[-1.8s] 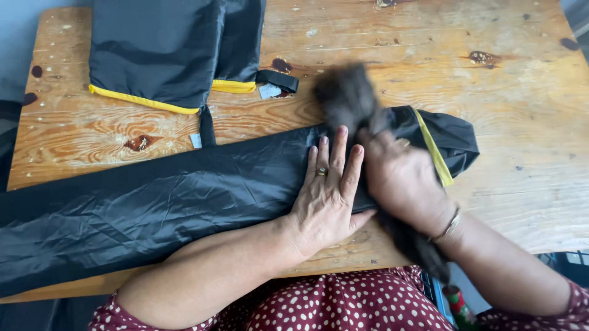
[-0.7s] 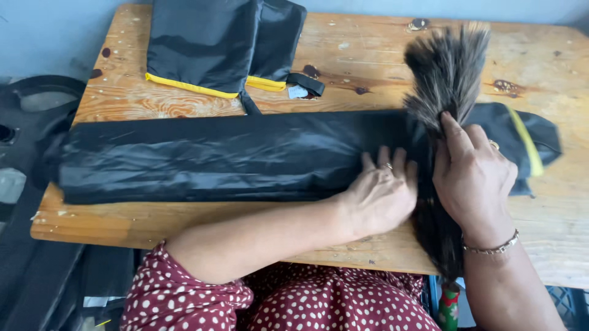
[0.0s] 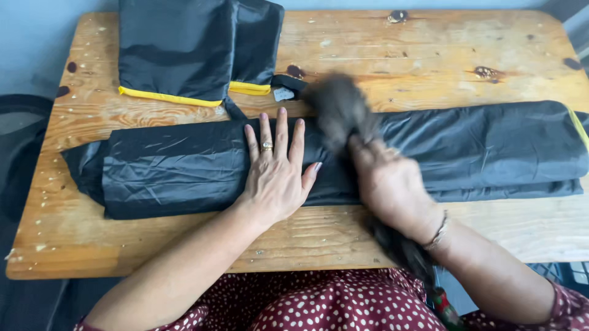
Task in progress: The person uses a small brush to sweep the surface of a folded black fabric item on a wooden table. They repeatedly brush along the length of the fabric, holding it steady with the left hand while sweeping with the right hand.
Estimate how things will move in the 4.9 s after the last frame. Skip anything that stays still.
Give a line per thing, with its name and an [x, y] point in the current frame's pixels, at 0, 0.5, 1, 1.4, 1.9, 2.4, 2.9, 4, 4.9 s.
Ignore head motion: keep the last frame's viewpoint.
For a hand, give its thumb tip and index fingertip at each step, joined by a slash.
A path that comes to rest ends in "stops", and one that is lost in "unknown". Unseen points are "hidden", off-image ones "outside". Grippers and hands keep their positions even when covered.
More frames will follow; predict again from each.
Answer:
feather duster with green floral handle: [379, 188] [424, 172] [406, 181] [352, 205] [399, 188] [424, 179] [375, 192] [414, 173] [415, 168]
long folded black fabric: [336, 161] [325, 158] [322, 160] [323, 160] [326, 160] [329, 159] [313, 158] [374, 139] [393, 157]
left hand: [318, 165]/[300, 121] [321, 164]/[290, 116] [320, 168]/[282, 115] [325, 170]/[285, 115] [323, 171]/[289, 118] [324, 179]/[301, 126] [306, 192]/[316, 155] [291, 174]/[298, 158] [325, 168]/[305, 146]
right hand: [363, 164]/[351, 141] [403, 128]/[396, 111] [393, 148]/[384, 132] [334, 186]/[326, 178] [386, 145]/[379, 142] [411, 137]/[410, 125] [351, 165]/[344, 151] [397, 132]/[388, 112] [397, 146]/[371, 125]

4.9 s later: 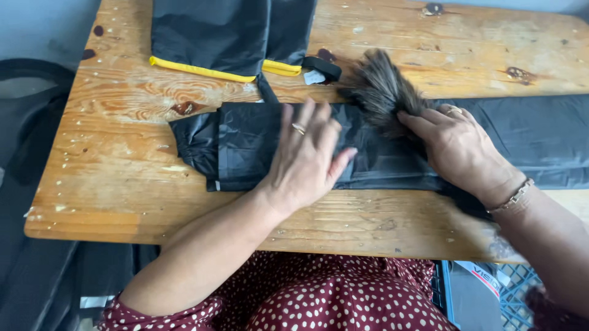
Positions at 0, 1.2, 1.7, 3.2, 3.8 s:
feather duster with green floral handle: [442, 161] [413, 177] [440, 143] [492, 111] [480, 116]
long folded black fabric: [428, 145] [429, 140] [431, 140] [415, 154] [398, 156]
left hand: [355, 152]/[335, 130] [339, 150]/[308, 99] [341, 148]/[306, 93] [374, 169]/[367, 173] [343, 156]/[346, 148]
right hand: [424, 138]/[400, 115] [421, 207]/[419, 152] [420, 144]/[426, 123] [480, 115]/[507, 133] [457, 127]/[491, 135]

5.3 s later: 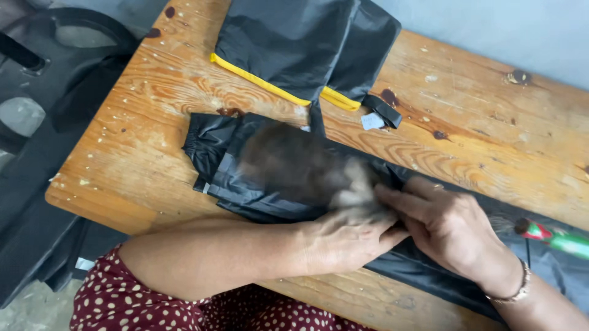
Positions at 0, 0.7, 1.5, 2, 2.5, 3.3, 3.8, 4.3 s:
feather duster with green floral handle: [405, 198] [424, 194] [428, 199] [454, 243] [499, 273] [516, 272] [525, 276] [578, 201]
long folded black fabric: [428, 230] [439, 238] [438, 232] [444, 238] [431, 235] [419, 218] [435, 208] [388, 212]
left hand: [391, 237]/[408, 227] [386, 236]/[421, 220] [377, 238]/[418, 223] [372, 237]/[385, 239] [360, 215]/[364, 216] [353, 255]/[394, 205] [355, 215]/[363, 210] [385, 141]/[383, 151]
right hand: [411, 213]/[378, 189] [411, 196]/[394, 173] [412, 202]/[394, 178] [451, 253]/[435, 219] [510, 288]/[497, 251] [474, 287]/[515, 254] [514, 277]/[532, 294] [571, 228]/[588, 217]

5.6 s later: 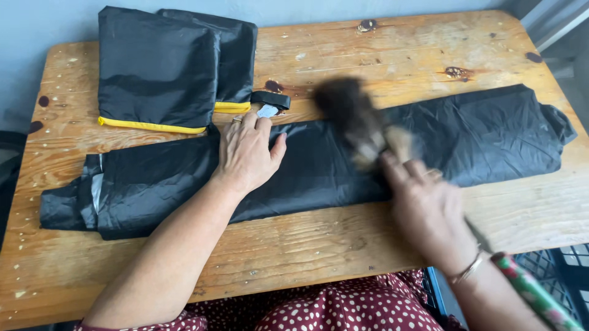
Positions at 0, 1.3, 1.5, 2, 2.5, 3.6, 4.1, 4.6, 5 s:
feather duster with green floral handle: [419, 188] [382, 201] [459, 173] [431, 170] [438, 178] [403, 200] [398, 205] [432, 194] [464, 179]
long folded black fabric: [313, 165] [310, 168] [310, 167] [304, 173] [305, 171] [268, 177] [267, 177] stops
left hand: [283, 135]/[268, 131] [270, 138]/[261, 128] [272, 132]/[263, 130] [267, 144]/[250, 136] [260, 138]/[258, 128] [329, 166]/[316, 121] [334, 169]/[317, 138] [335, 167]/[322, 129] [335, 168]/[320, 131]
right hand: [410, 185]/[384, 155] [372, 204]/[343, 175] [445, 170]/[430, 144] [421, 161]/[399, 139] [430, 176]/[413, 152] [392, 198]/[366, 167] [381, 203]/[364, 169] [418, 186]/[400, 156] [451, 173]/[435, 146]

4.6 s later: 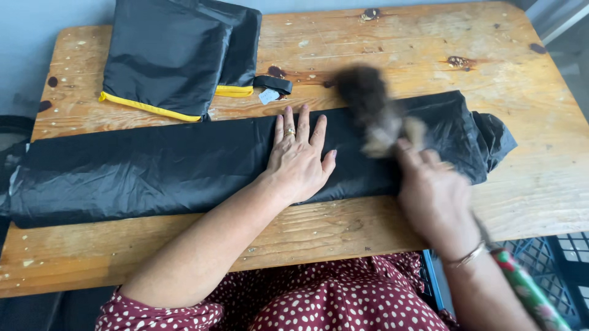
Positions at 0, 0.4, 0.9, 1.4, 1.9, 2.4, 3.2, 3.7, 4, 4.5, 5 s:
feather duster with green floral handle: [428, 179] [461, 166] [440, 169] [387, 183] [413, 180] [427, 165] [394, 183] [410, 173] [425, 162] [444, 155] [412, 175]
long folded black fabric: [262, 164] [263, 163] [264, 163] [275, 161] [331, 159] [354, 148] [373, 145] stops
left hand: [334, 153]/[322, 116] [334, 154]/[320, 118] [330, 150]/[313, 115] [320, 155]/[298, 124] [314, 150]/[296, 121] [329, 174]/[297, 140] [321, 138]/[275, 98] [297, 136]/[269, 94] [287, 129]/[274, 113] [276, 119]/[272, 116] [267, 127]/[269, 111]
right hand: [415, 172]/[398, 142] [448, 160]/[433, 134] [429, 165]/[409, 142] [380, 182]/[359, 155] [404, 189]/[385, 149] [419, 155]/[405, 129] [384, 191]/[365, 161] [407, 183]/[386, 143] [413, 157]/[400, 130] [436, 153]/[422, 133] [409, 177]/[383, 160]

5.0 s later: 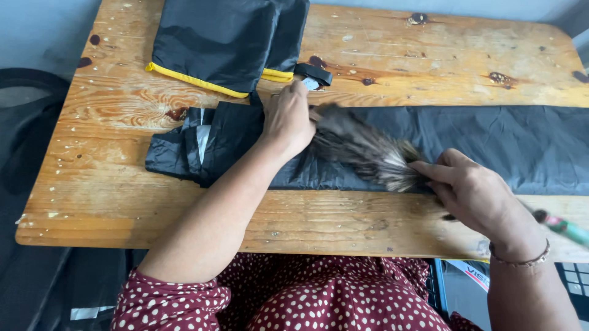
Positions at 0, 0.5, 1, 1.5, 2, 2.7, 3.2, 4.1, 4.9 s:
feather duster with green floral handle: [442, 184] [439, 154] [475, 158] [486, 166] [443, 179] [466, 127] [487, 99] [452, 163] [432, 183]
long folded black fabric: [405, 149] [407, 148] [402, 148] [403, 148] [399, 152] [414, 158] [398, 143] [375, 151] [371, 150]
left hand: [300, 116]/[304, 101] [293, 99]/[303, 92] [306, 99]/[302, 97] [312, 106]/[304, 105] [341, 131]/[307, 105] [341, 145]/[325, 132] [338, 127]/[329, 120] [363, 186]/[355, 126] [340, 168]/[355, 159]
right hand: [437, 186]/[413, 165] [428, 160]/[412, 141] [471, 158]/[461, 142] [479, 161]/[466, 141] [429, 178]/[417, 154] [452, 148]/[446, 121] [475, 119]/[486, 100] [435, 166]/[424, 136] [419, 182]/[401, 148]

